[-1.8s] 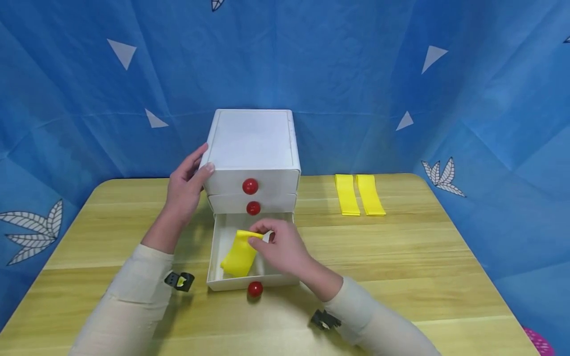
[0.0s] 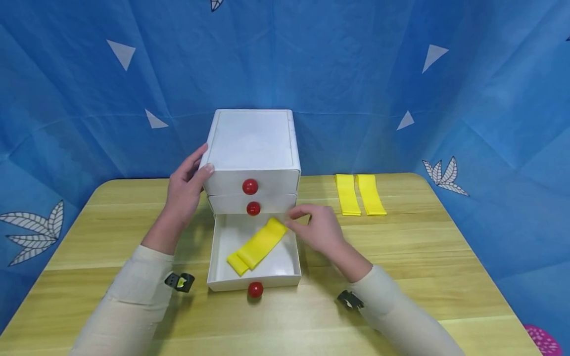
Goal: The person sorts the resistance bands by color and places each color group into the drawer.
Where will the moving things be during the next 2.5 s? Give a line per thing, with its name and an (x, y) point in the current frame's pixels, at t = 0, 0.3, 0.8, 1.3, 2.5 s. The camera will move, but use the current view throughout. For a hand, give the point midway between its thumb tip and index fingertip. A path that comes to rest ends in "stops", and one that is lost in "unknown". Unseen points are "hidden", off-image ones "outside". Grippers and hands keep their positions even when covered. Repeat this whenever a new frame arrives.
right hand: (289, 218) (306, 215) (327, 200) (336, 181) (345, 174)

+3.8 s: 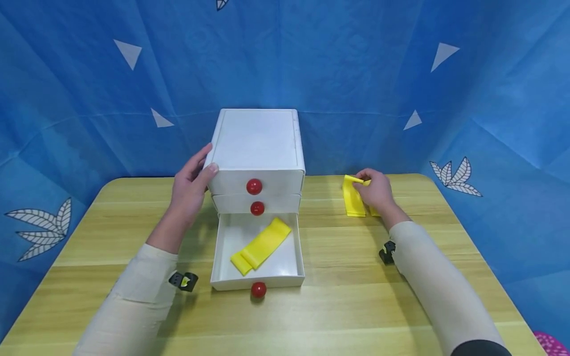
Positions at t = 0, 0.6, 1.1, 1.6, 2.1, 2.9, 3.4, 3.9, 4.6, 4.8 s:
yellow resistance band: (354, 196) (355, 197) (357, 200) (360, 210) (346, 208) (273, 236) (238, 255) (247, 250) (254, 248) (256, 250)
right hand: (356, 181) (361, 187) (364, 193) (371, 197) (361, 199) (284, 225) (247, 241) (256, 234) (270, 232) (274, 231)

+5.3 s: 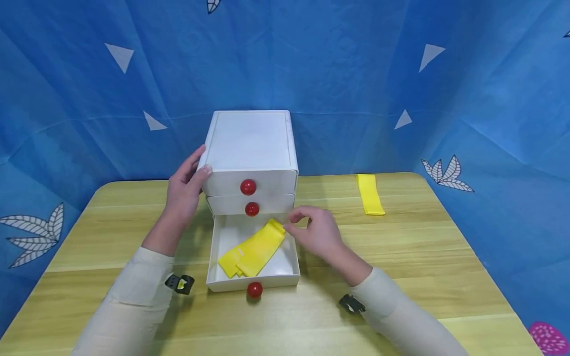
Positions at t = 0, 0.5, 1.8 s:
right hand: (288, 222) (316, 211) (363, 172)

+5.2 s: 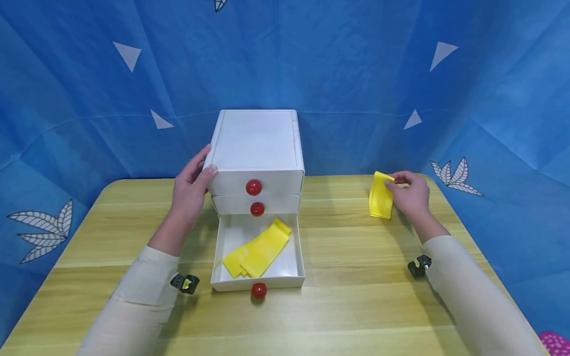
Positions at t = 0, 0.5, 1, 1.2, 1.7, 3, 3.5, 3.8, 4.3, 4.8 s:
yellow resistance band: (381, 195) (383, 195) (373, 191) (364, 193) (340, 205) (246, 252) (248, 255) (259, 256) (265, 250) (264, 251)
right hand: (389, 179) (395, 178) (390, 177) (382, 179) (360, 191) (255, 232) (260, 235) (270, 234) (284, 229) (290, 257)

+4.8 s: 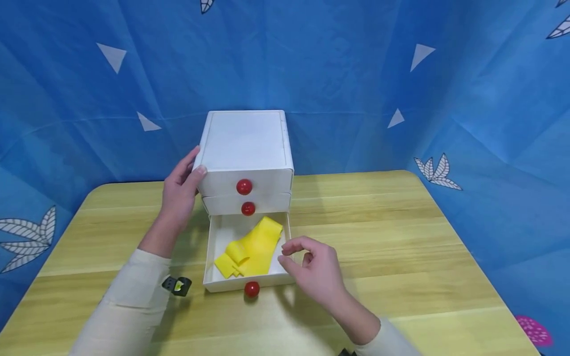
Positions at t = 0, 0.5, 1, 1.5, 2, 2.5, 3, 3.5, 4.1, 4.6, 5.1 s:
white drawer with red knob: (249, 254) (249, 254) (249, 254) (249, 254) (250, 254) (250, 251) (249, 246) (249, 241) (249, 236) (249, 231) (249, 227)
right hand: (282, 254) (261, 298) (255, 297) (252, 292) (253, 290) (252, 285) (252, 276) (252, 267) (252, 256) (252, 245) (253, 235)

